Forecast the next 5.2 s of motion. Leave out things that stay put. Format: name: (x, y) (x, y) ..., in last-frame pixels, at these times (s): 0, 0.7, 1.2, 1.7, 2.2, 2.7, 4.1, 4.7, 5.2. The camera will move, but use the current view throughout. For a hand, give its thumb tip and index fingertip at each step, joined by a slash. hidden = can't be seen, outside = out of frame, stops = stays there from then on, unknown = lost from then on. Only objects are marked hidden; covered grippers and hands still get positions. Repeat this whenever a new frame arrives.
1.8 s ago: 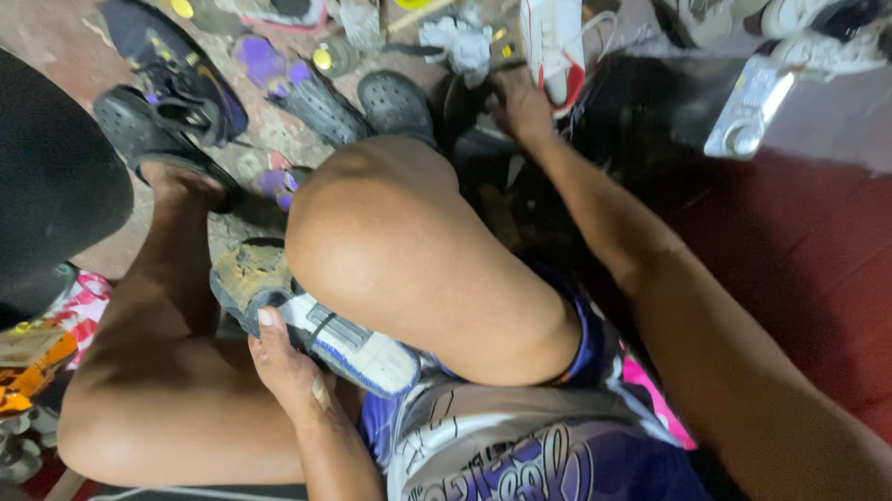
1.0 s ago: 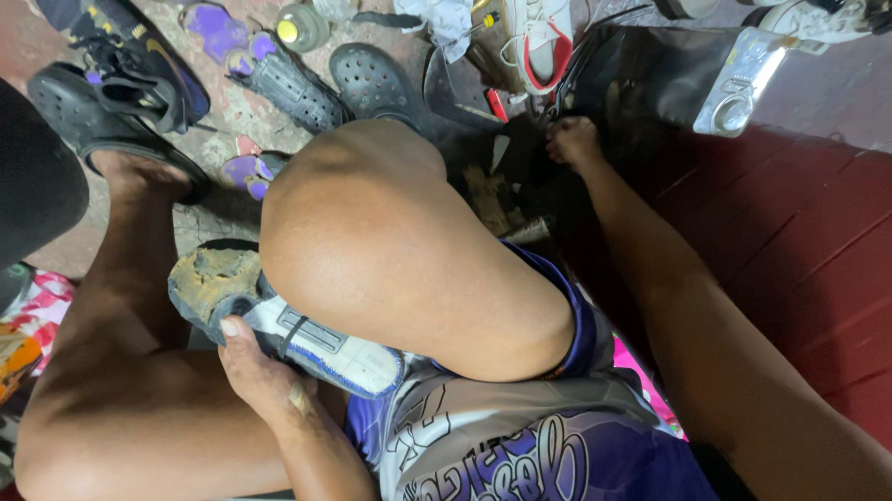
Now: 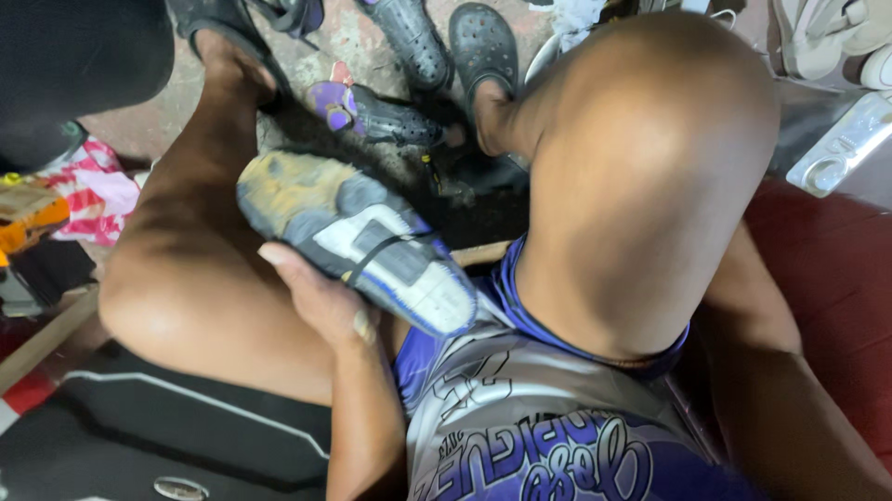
black and blue sneaker with stripped sole: (355, 244) (287, 261) (316, 271) (347, 278) (337, 289) (355, 262) (346, 263) (349, 264) (341, 257)
screwdriver with yellow and black handle: (429, 170) (429, 170) (439, 160) (452, 148) (470, 129) (511, 251) (505, 261) (502, 260) (488, 247)
left hand: (269, 256)/(296, 213) (255, 318)/(226, 300) (259, 305)/(290, 252) (268, 275)/(302, 230) (331, 286)/(306, 241) (347, 254)/(311, 221) (341, 256)/(340, 229) (340, 256)/(334, 227) (333, 252)/(340, 228)
right hand: (659, 134)/(660, 131) (353, 131)/(357, 137) (420, 189)/(428, 182) (468, 237)/(475, 222) (446, 185)/(445, 144) (498, 331)/(465, 280) (490, 316)/(464, 274) (488, 321)/(455, 271) (468, 314)/(431, 275)

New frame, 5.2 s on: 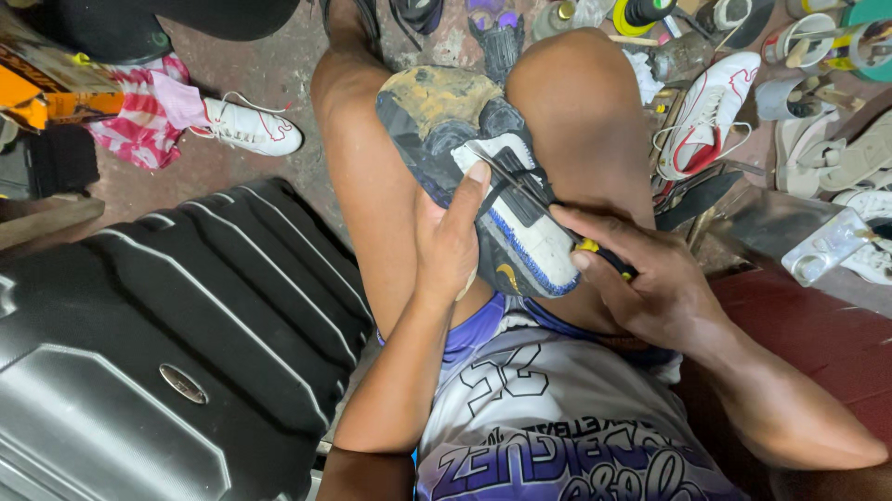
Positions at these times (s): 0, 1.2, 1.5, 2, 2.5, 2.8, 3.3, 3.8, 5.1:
black and blue sneaker with stripped sole: (479, 181) (474, 173) (470, 169) (470, 180) (473, 174) (472, 174) (472, 171) (468, 174) (520, 201)
screwdriver with yellow and black handle: (571, 234) (565, 210) (552, 211) (582, 232) (564, 218) (575, 226) (566, 222) (570, 217) (597, 198)
left hand: (479, 172)/(488, 156) (479, 170)/(489, 151) (476, 170)/(488, 148) (468, 176)/(474, 153) (476, 169)/(482, 144) (474, 167)/(479, 141) (469, 162)/(476, 138) (467, 161)/(478, 140) (531, 200)/(534, 168)
right hand: (580, 260)/(562, 214) (579, 244)/(559, 200) (581, 232)/(549, 198) (600, 264)/(579, 212) (577, 240)/(552, 201) (593, 235)/(559, 203) (576, 242)/(556, 195) (594, 211)/(547, 187) (591, 210)/(574, 154)

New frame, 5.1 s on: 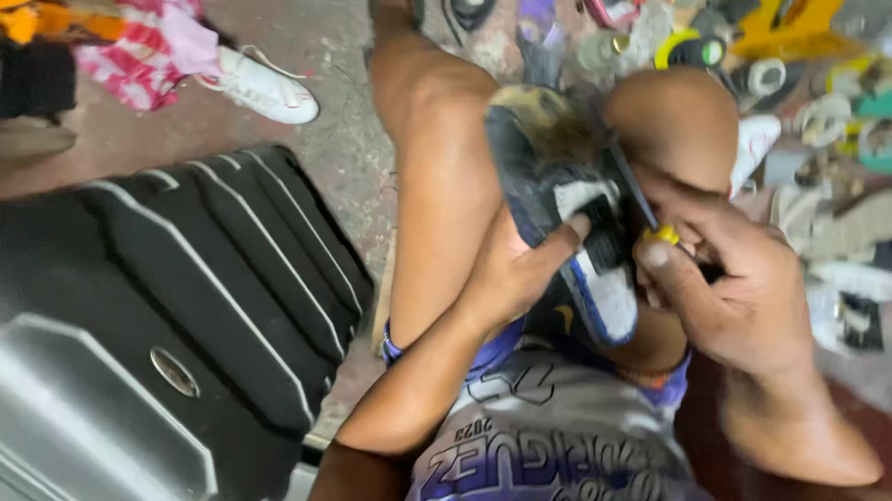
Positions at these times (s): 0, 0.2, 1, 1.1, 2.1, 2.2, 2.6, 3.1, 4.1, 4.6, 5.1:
black and blue sneaker with stripped sole: (564, 216) (546, 206) (528, 185) (526, 187) (505, 236) (501, 248) (435, 219) (437, 209) (450, 272) (466, 295) (454, 281)
screwdriver with yellow and black handle: (655, 225) (629, 271) (605, 252) (602, 254) (727, 207) (685, 188) (837, 182) hidden hidden (643, 231) (643, 231)
wide dark curved knife: hidden hidden hidden hidden hidden hidden hidden (608, 159) (608, 159) (608, 159) (625, 148)
left hand: (576, 216)/(583, 182) (564, 208)/(568, 177) (542, 192)/(554, 173) (542, 192)/(554, 170) (480, 230)/(508, 188) (471, 234)/(512, 195) (375, 183)/(394, 169) (376, 177)/(407, 156) (383, 211)/(431, 198) (408, 235)/(453, 228) (423, 254)/(457, 250)
right hand: (647, 237)/(635, 174) (664, 300)/(635, 243) (624, 279)/(613, 230) (621, 281)/(609, 232) (706, 256)/(716, 233) (673, 248)/(686, 223) (856, 180)/(833, 163) (601, 216)/(599, 215) (601, 178)/(606, 180) (612, 163)/(629, 157) (586, 161)/(601, 151)

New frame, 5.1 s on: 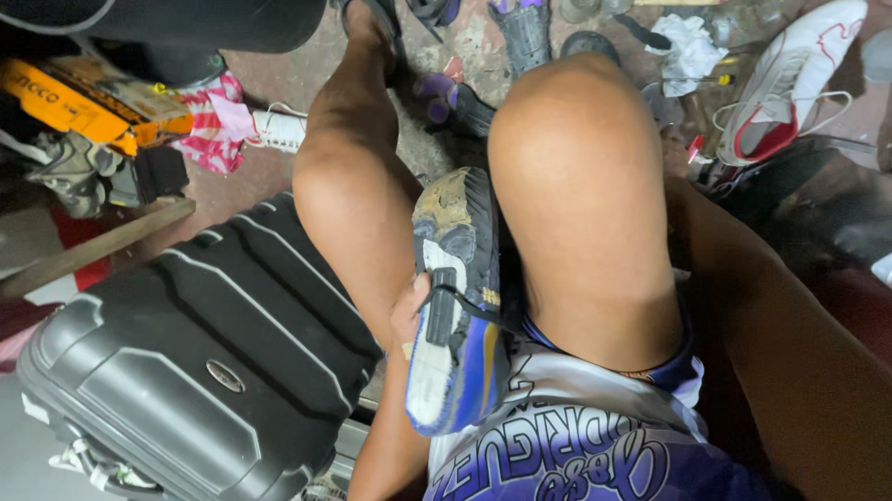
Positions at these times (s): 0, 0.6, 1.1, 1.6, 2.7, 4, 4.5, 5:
black and blue sneaker with stripped sole: (454, 299) (459, 322) (569, 350) (528, 330) (529, 290) (513, 328) (498, 356) (498, 353)
wide dark curved knife: (675, 122) (699, 103) (814, 191) (624, 291) (614, 211) (593, 272) (582, 275) (586, 273)
left hand: (420, 277)/(459, 268) (433, 301)/(451, 257) (565, 342)/(567, 286) (529, 325)/(531, 267) (547, 321)/(545, 278) (520, 344)/(512, 259) (492, 319)/(512, 291) (490, 315)/(511, 288)
right hand: (633, 142)/(651, 127) (679, 125)/(683, 120) (746, 181)/(739, 168) (611, 270)/(634, 245) (623, 200)/(648, 178) (651, 280)/(602, 213) (634, 277)/(593, 230) (619, 302)/(595, 234)

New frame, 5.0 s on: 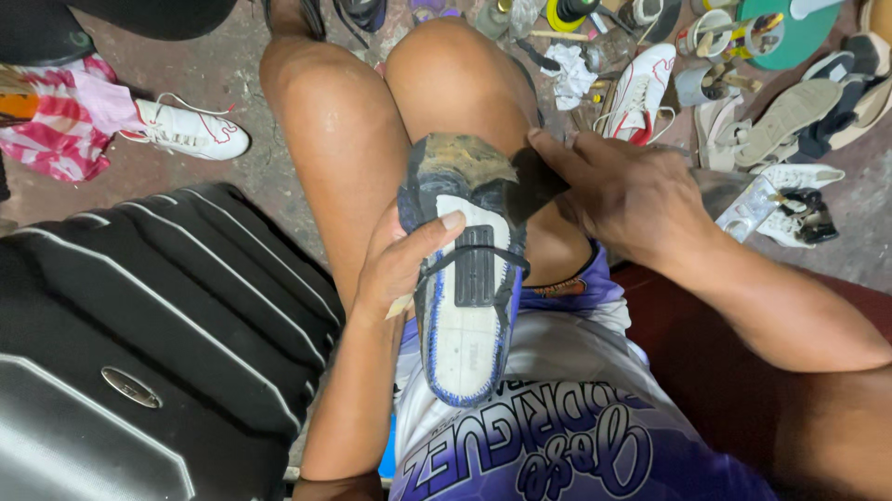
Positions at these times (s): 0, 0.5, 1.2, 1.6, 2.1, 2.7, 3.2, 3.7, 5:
black and blue sneaker with stripped sole: (464, 264) (473, 263) (479, 262) (488, 260) (490, 246) (483, 254) (481, 246) (482, 246) (498, 211)
wide dark curved knife: (532, 184) (560, 216) (544, 213) (553, 210) (542, 157) (544, 166) (546, 165) (556, 171) (543, 127)
left hand: (457, 220)/(470, 200) (461, 217)/(472, 195) (477, 218)/(482, 196) (494, 227)/(499, 199) (506, 221)/(510, 202) (489, 218)/(495, 192) (486, 211)/(494, 184) (484, 213)/(494, 180) (506, 192)/(502, 178)
right hand: (563, 203)/(540, 140) (586, 221)/(543, 171) (572, 199)/(537, 145) (573, 169)/(560, 150) (556, 140)/(562, 131) (580, 180)/(580, 143) (579, 181)/(577, 150) (586, 184)/(576, 149) (546, 146)/(553, 108)

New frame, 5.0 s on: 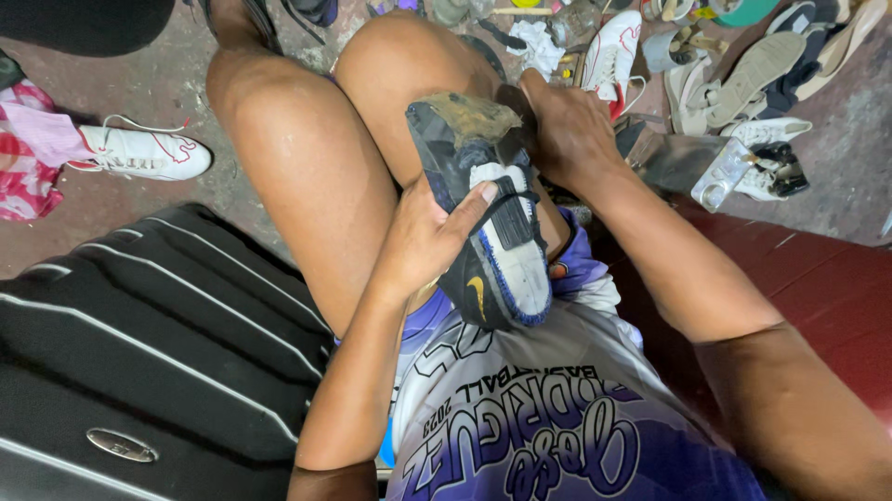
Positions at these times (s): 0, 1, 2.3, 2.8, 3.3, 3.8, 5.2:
black and blue sneaker with stripped sole: (482, 209) (458, 235) (453, 260) (459, 247) (462, 226) (469, 230) (461, 217)
wide dark curved knife: (519, 114) (528, 147) (523, 206) (512, 190) (493, 155) (510, 126) (500, 179)
left hand: (489, 189)/(483, 174) (457, 227)/(455, 173) (438, 214)/(446, 188) (455, 215)/(456, 183) (468, 198)/(471, 184) (477, 203)/(480, 189) (471, 201)/(466, 175)
right hand: (523, 134)/(527, 94) (549, 147)/(544, 106) (547, 188)/(516, 119) (538, 160)/(524, 127) (521, 145)/(505, 105) (537, 142)/(515, 119) (525, 149)/(522, 118)

